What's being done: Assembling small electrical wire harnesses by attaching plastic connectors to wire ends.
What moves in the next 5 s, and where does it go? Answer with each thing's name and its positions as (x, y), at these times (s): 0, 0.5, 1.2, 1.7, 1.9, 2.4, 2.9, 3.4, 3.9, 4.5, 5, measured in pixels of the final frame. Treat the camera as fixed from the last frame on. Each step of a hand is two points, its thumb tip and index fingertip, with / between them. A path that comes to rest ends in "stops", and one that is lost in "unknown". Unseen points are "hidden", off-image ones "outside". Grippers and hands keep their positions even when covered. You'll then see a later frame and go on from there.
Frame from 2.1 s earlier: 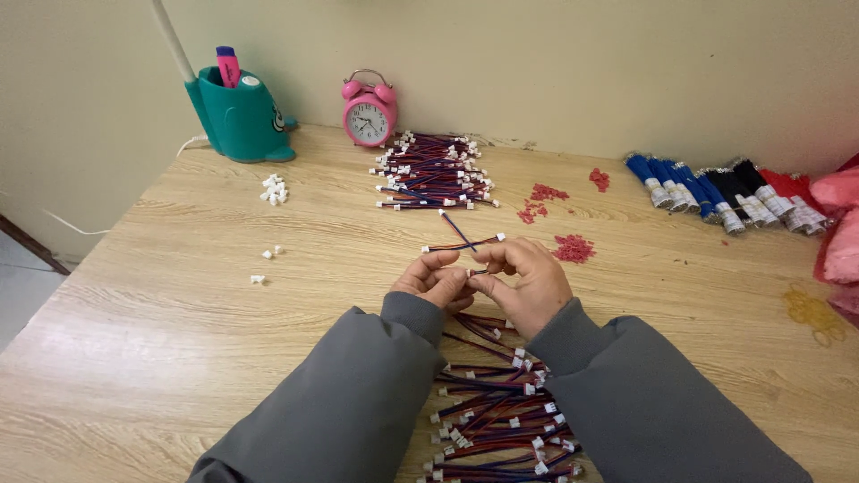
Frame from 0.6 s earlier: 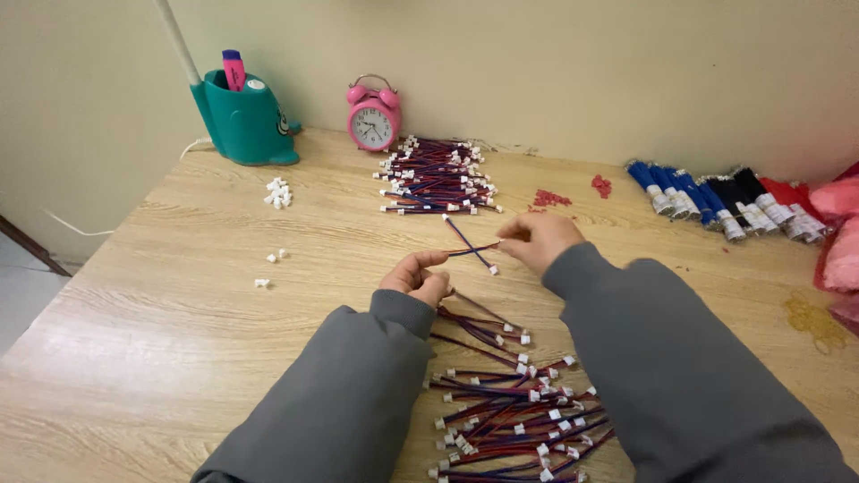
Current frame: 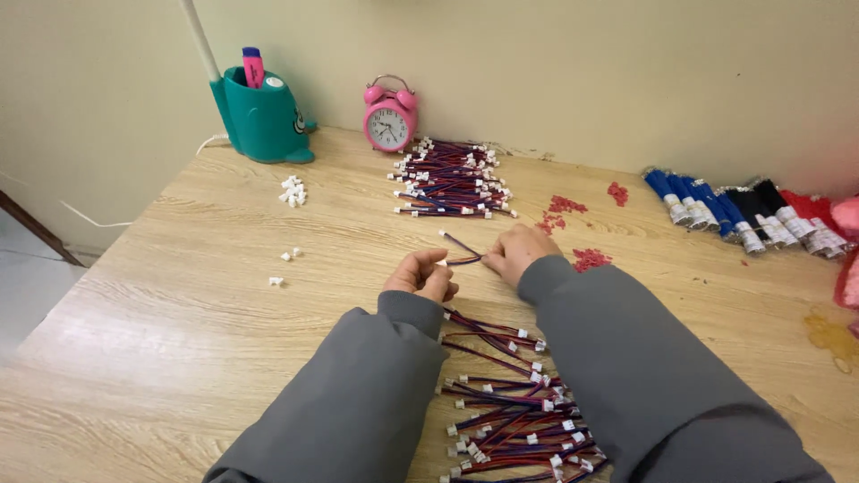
red and blue wire with white connectors: (471, 251) (482, 282) (484, 277) (485, 270) (488, 274) (489, 275) (488, 272) (487, 282) (481, 278) (500, 282) (508, 284)
left hand: (445, 270)/(443, 255) (448, 261)/(452, 256) (446, 264)/(444, 266) (448, 270)/(451, 266) (447, 270)/(451, 266) (448, 270)/(453, 266) (461, 281)/(455, 269) (461, 275)/(457, 267) (459, 273)/(457, 263) (463, 274)/(458, 259) (472, 279)/(467, 258)
right hand: (484, 259)/(497, 261) (510, 291)/(527, 289) (598, 274)/(578, 272) (592, 280)/(587, 276) (589, 284)/(585, 277) (594, 282)/(594, 282) (589, 283)/(592, 281) (592, 259)/(597, 259) (489, 292)/(484, 272) (489, 281)/(481, 271) (483, 286)/(487, 280)

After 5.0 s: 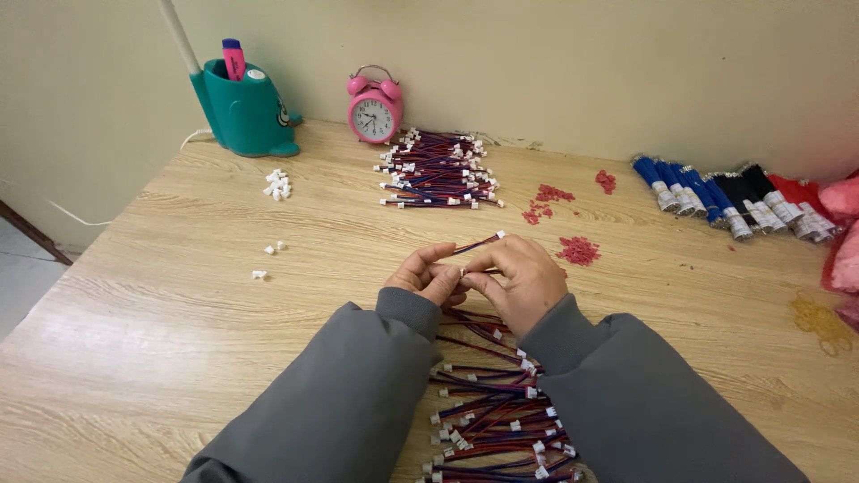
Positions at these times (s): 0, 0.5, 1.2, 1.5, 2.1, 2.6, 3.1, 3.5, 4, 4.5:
red and blue wire with white connectors: (467, 247) (467, 247) (467, 247) (461, 251) (459, 264) (461, 260) (474, 260) (470, 257) (477, 256) (471, 263)
left hand: (457, 269)/(451, 248) (452, 269)/(446, 244) (443, 265)/(443, 248) (425, 269)/(423, 245) (432, 257)/(431, 246) (433, 254)/(430, 253) (431, 255)/(430, 253) (438, 261)/(432, 252) (433, 258)/(432, 251) (440, 261)/(441, 254)
right hand: (465, 275)/(469, 269) (470, 278)/(464, 269) (510, 252)/(510, 241) (474, 254)/(476, 239) (481, 264)/(493, 261) (589, 280)/(593, 273) (585, 279)/(576, 276) (560, 274)/(562, 266) (536, 245)/(541, 241) (476, 261)/(474, 250)

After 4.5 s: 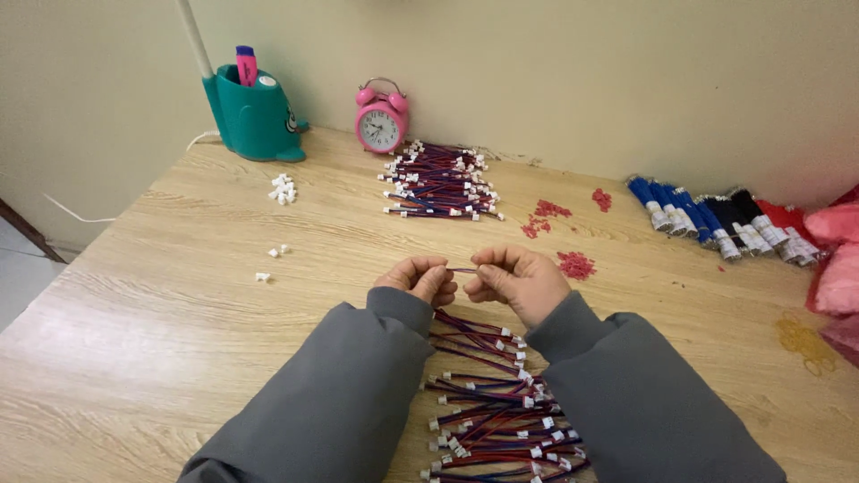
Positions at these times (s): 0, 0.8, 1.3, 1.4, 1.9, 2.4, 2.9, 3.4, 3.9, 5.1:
large pile of red and blue wires: (497, 409) (497, 409) (497, 409) (497, 409) (497, 409) (497, 409) (497, 409) (494, 405) (521, 438) (480, 398)
small bunch of red and blue wires: hidden hidden hidden hidden hidden hidden (426, 206) (449, 243) stops
red and blue wire with white connectors: hidden hidden hidden hidden hidden hidden hidden hidden (522, 239) (531, 305)
left hand: (441, 268)/(443, 262) (450, 269)/(444, 259) (452, 272)/(447, 257) (453, 272)/(447, 255) (452, 273)/(446, 252) (461, 279)/(455, 254) (452, 269)/(452, 261) (502, 390)/(496, 334) outside/(525, 383) (490, 449)/(485, 361)
right hand: (477, 269)/(475, 259) (463, 275)/(464, 264) (459, 278)/(463, 266) (458, 280)/(463, 271) (465, 282)/(460, 273) (476, 281)/(472, 274) (452, 215)/(448, 204) (480, 232)/(480, 236) (568, 260)/(560, 251) (528, 353)/(520, 342)

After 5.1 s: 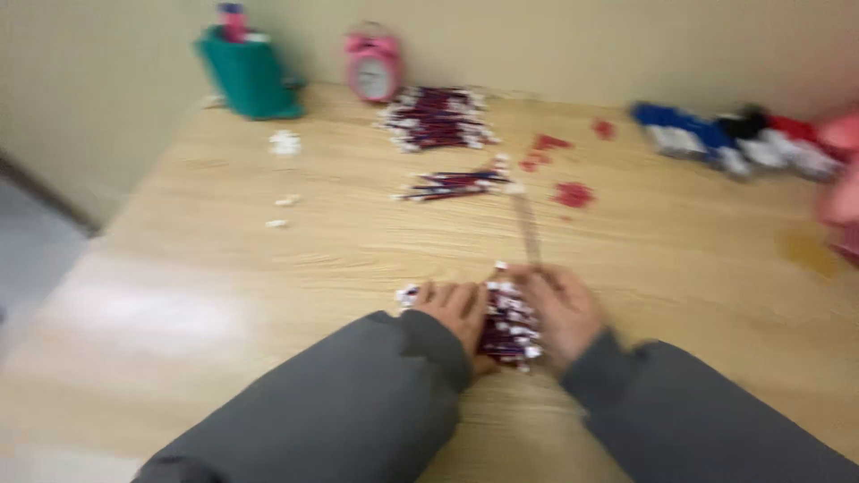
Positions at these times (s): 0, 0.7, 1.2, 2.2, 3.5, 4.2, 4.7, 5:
large pile of red and blue wires: (483, 322) (214, 287) (184, 274) (201, 277) stops
small bunch of red and blue wires: (454, 184) (454, 184) (442, 207) (471, 217) stops
red and blue wire with white connectors: (528, 231) (458, 165) (428, 190) (519, 242) (514, 249) (484, 257) (478, 249) (480, 248)
left hand: (495, 367)/(488, 289) (222, 310)/(223, 266) (231, 336)/(204, 240) (425, 283)/(413, 225) (465, 241)/(469, 224) (444, 261)/(444, 262) (432, 254)/(433, 253) (437, 250)/(437, 252)
right hand: (525, 275)/(519, 267) (488, 185)/(485, 181) (458, 194)/(454, 193) (551, 257)/(541, 246) (564, 259)/(555, 252) (585, 228)/(589, 226) (606, 221)/(598, 208) (580, 242)/(577, 233)

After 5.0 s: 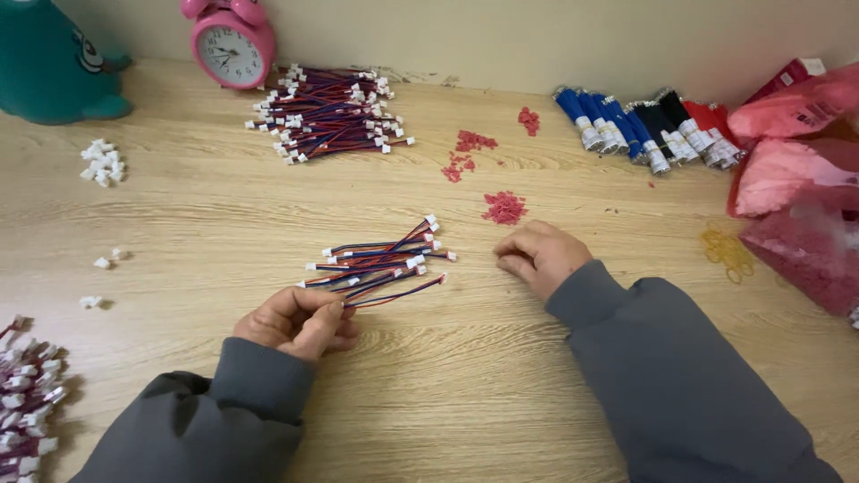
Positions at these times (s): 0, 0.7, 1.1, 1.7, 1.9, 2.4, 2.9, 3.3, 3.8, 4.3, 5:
red and blue wire with white connectors: (392, 295) (390, 288) (382, 282) (376, 286) (376, 286) (381, 290) (386, 291) (381, 291) (376, 291) (381, 287) (393, 254)
left hand: (338, 306)/(339, 308) (338, 297)/(339, 296) (346, 282)/(349, 271) (347, 287)/(353, 279) (348, 287)/(353, 280) (360, 297)/(369, 287) (378, 311)/(381, 299) (370, 305)/(375, 308) (367, 295)/(370, 300) (372, 299)/(376, 306) (360, 296)/(370, 282)
right hand: (502, 262)/(498, 251) (500, 254)/(504, 253) (420, 270)/(419, 254) (402, 281)/(401, 269) (403, 277)/(403, 269) (399, 291)/(397, 270) (388, 301)/(375, 275) (380, 298)/(373, 280) (363, 301)/(357, 293) (373, 300)/(370, 296) (388, 288)/(381, 272)

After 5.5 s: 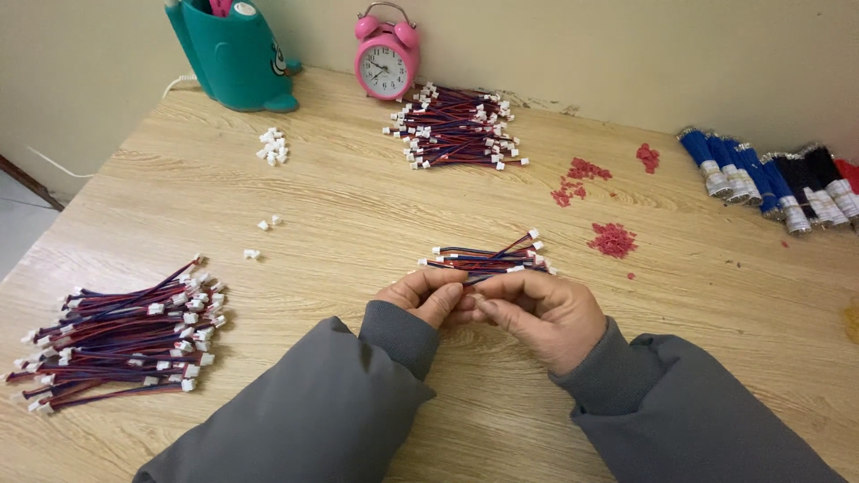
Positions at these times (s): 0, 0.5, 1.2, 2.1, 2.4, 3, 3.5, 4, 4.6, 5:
red and blue wire with white connectors: (470, 282) (477, 291) (511, 286) (494, 296) (500, 299) (502, 303) (511, 337) (490, 384) stops
red and blue wire with white connectors: hidden hidden hidden hidden hidden hidden hidden (460, 282) (469, 258) (477, 272)
left hand: (460, 287)/(466, 278) (461, 287)/(465, 276) (459, 284)/(458, 268) (468, 293)/(464, 272) (466, 294)/(463, 272) (464, 294)/(461, 272) (465, 319)/(469, 293) (424, 295)/(435, 280) (410, 276)/(419, 254) (442, 273)/(437, 270)
right hand: (472, 309)/(470, 287) (480, 309)/(482, 300) (484, 314)/(488, 290) (479, 294)/(469, 288) (476, 298)/(479, 296) (485, 300)/(478, 293) (498, 298)/(494, 289) (485, 282)/(492, 270) (496, 264)/(502, 255) (544, 253)/(552, 248)

